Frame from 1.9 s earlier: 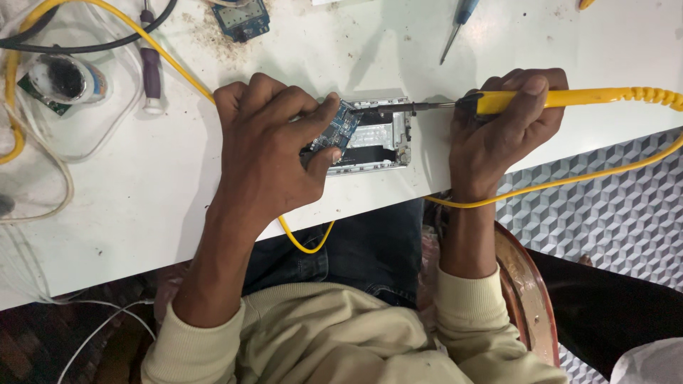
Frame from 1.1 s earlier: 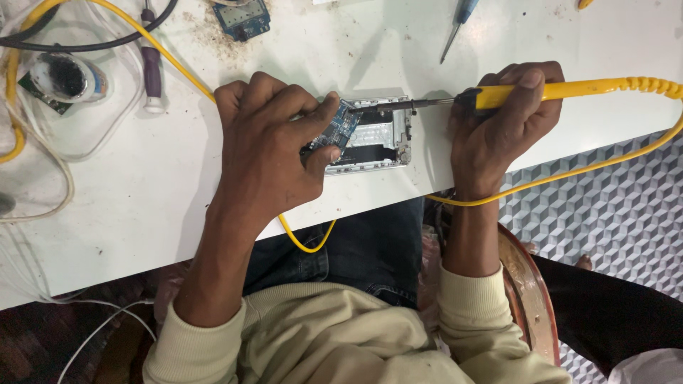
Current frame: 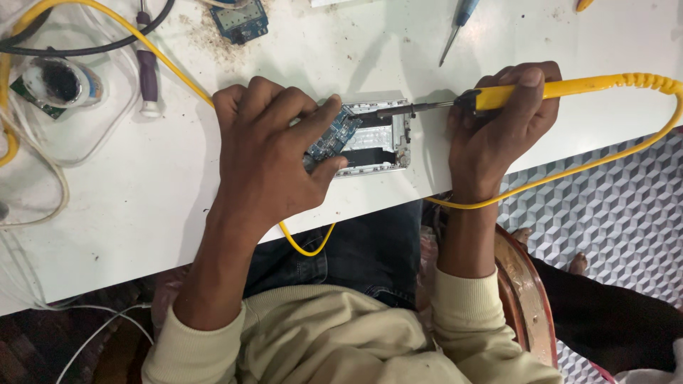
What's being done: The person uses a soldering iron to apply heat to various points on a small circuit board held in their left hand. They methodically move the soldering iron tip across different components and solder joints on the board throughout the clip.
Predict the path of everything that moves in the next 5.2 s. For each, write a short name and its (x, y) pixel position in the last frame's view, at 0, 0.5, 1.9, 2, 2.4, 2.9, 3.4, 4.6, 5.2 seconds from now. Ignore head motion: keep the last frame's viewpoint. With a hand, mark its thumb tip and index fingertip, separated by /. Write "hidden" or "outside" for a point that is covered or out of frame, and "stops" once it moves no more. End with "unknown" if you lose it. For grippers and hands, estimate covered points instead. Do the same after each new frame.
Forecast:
yellow soldering iron: (495, 97) (494, 97) (493, 113) (495, 110) (492, 104) (491, 98) (495, 92) (498, 104) (498, 114)
small blue circuit board: (333, 137) (333, 133) (332, 128) (334, 128) (332, 127) (333, 122) stops
left hand: (346, 169)/(339, 105) (335, 155)/(337, 101) (332, 150)/(335, 107) (332, 151)/(335, 108) (331, 152)/(333, 108) (332, 149)/(332, 94) (330, 144)/(330, 87) (329, 143)/(325, 96) (328, 141)/(324, 98)
right hand: (540, 73)/(502, 91) (540, 72)/(502, 91) (543, 95)/(513, 99) (545, 96)/(513, 99) (538, 87)/(503, 98) (534, 75)/(504, 87) (539, 69)/(513, 77) (552, 82)/(516, 96) (551, 98)/(519, 102)

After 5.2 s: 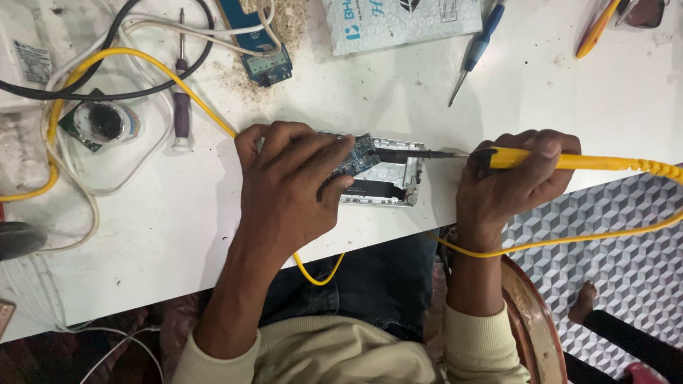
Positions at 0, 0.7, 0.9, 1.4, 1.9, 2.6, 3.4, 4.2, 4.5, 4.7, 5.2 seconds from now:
yellow soldering iron: (509, 158) (503, 164) (489, 168) (509, 167) (507, 167) (499, 167) (506, 167) (512, 159) (509, 151) (499, 144) (503, 164)
left hand: (350, 178)/(350, 141) (346, 177)/(348, 141) (346, 177)/(348, 142) (346, 178)/(346, 142) (345, 176)/(345, 140) (345, 176)/(345, 141) (345, 175)/(344, 142) (343, 172)/(344, 149) (338, 170)/(345, 149) (343, 169)/(347, 147) (352, 178)/(347, 146)
right hand: (560, 148)/(529, 148) (537, 159)/(529, 152) (540, 156)/(513, 152) (522, 150)/(545, 163) (524, 148)/(548, 158) (512, 146)/(535, 158) (524, 151)/(542, 160) (554, 149)/(534, 142) (545, 139)/(523, 138) (541, 127)/(513, 135) (509, 142)/(549, 149)

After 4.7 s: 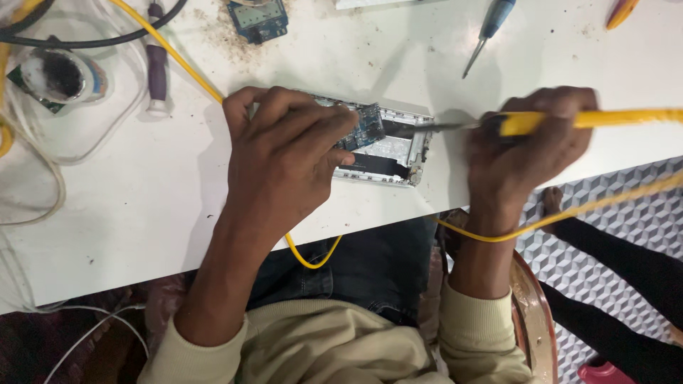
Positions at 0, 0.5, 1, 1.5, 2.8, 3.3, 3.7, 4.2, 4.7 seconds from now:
yellow soldering iron: (522, 123) (531, 146) (527, 154) (510, 153) (529, 155) stops
left hand: (346, 143)/(352, 117) (355, 153)/(352, 116) (352, 151)/(353, 121) (355, 146)/(356, 115) stops
right hand: (576, 105)/(537, 113) (538, 121)/(593, 131) (547, 129)/(579, 145) (539, 129)/(556, 140) (546, 129)/(580, 149) (545, 130)/(581, 151) (548, 132)/(584, 151) (544, 135)/(574, 147) (549, 130)/(582, 144)

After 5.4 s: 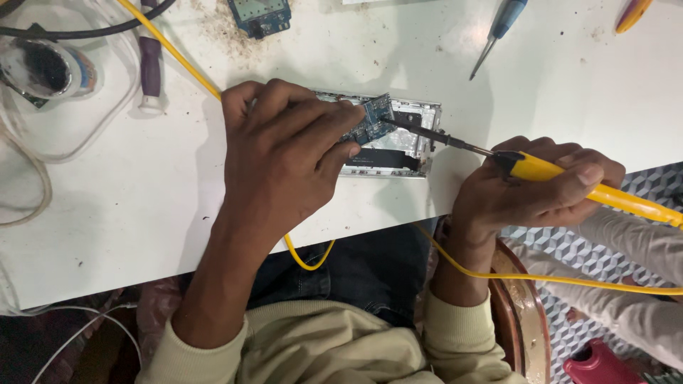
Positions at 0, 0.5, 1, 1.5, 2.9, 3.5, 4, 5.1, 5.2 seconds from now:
yellow soldering iron: (536, 170) (541, 167) (536, 168) (537, 169) (535, 164) (538, 159) (541, 157) stops
right hand: (563, 141)/(601, 164) (562, 143)/(607, 160) (562, 141)/(599, 163) (564, 141)/(602, 162) (566, 140)/(598, 159) (558, 129)/(598, 158) (552, 124)/(595, 159) (568, 122)/(600, 145) (555, 124)/(595, 148)

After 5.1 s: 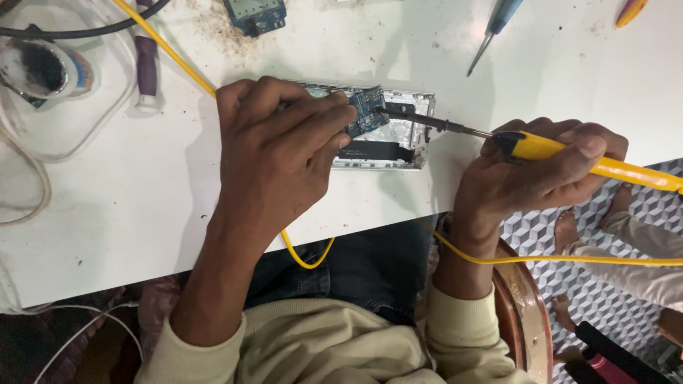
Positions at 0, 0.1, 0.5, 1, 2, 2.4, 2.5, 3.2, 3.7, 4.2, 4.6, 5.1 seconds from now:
yellow soldering iron: (536, 148) (534, 148) (530, 147) (536, 151) (532, 166) (529, 170) (527, 171) (528, 165) (543, 146) (546, 134) (548, 128) (543, 139)
left hand: (349, 134)/(351, 110) (349, 134)/(351, 110) (349, 134)/(351, 111) (350, 132)/(351, 109) (348, 134)/(350, 109) (349, 135)/(352, 111) (350, 137)/(352, 111) (349, 137)/(351, 111) (345, 135)/(350, 115) (341, 132)/(348, 115) (334, 132)/(346, 114) (338, 137)/(346, 111)
right hand: (564, 117)/(594, 138) (551, 119)/(589, 141) (552, 125)/(580, 139) (545, 119)/(596, 148) (564, 137)/(584, 164) (567, 145)/(578, 168) (571, 147)/(580, 166) (565, 148)/(580, 153) (607, 141)/(586, 124) (612, 127)/(593, 112) (611, 119)/(586, 105) (563, 124)/(595, 128)

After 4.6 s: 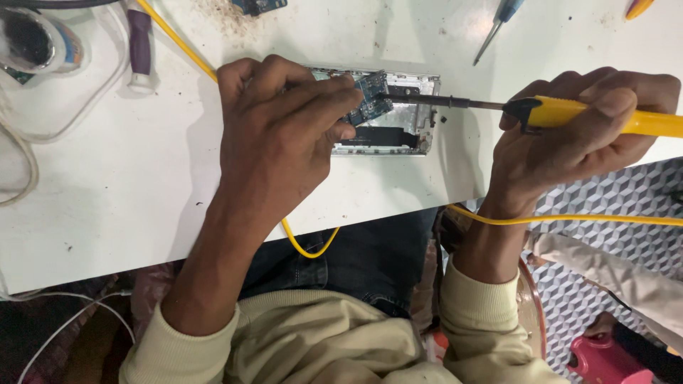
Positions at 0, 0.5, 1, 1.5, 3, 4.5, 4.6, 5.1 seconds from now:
yellow soldering iron: (555, 114) (549, 125) (552, 130) (539, 130) (532, 136) stops
left hand: (338, 120)/(351, 101) (343, 125)/(352, 97) (348, 124)/(354, 97) (346, 121)/(354, 97) (352, 125)/(357, 92) (350, 121)/(359, 90) (350, 121)/(360, 90) (352, 134)/(362, 89)
right hand: (619, 103)/(592, 91) (570, 110)/(602, 114) (572, 94)/(611, 120) (571, 94)/(603, 118) (574, 108)/(594, 125) (597, 119)/(569, 119) (596, 120)/(569, 119) (578, 113)/(581, 119)

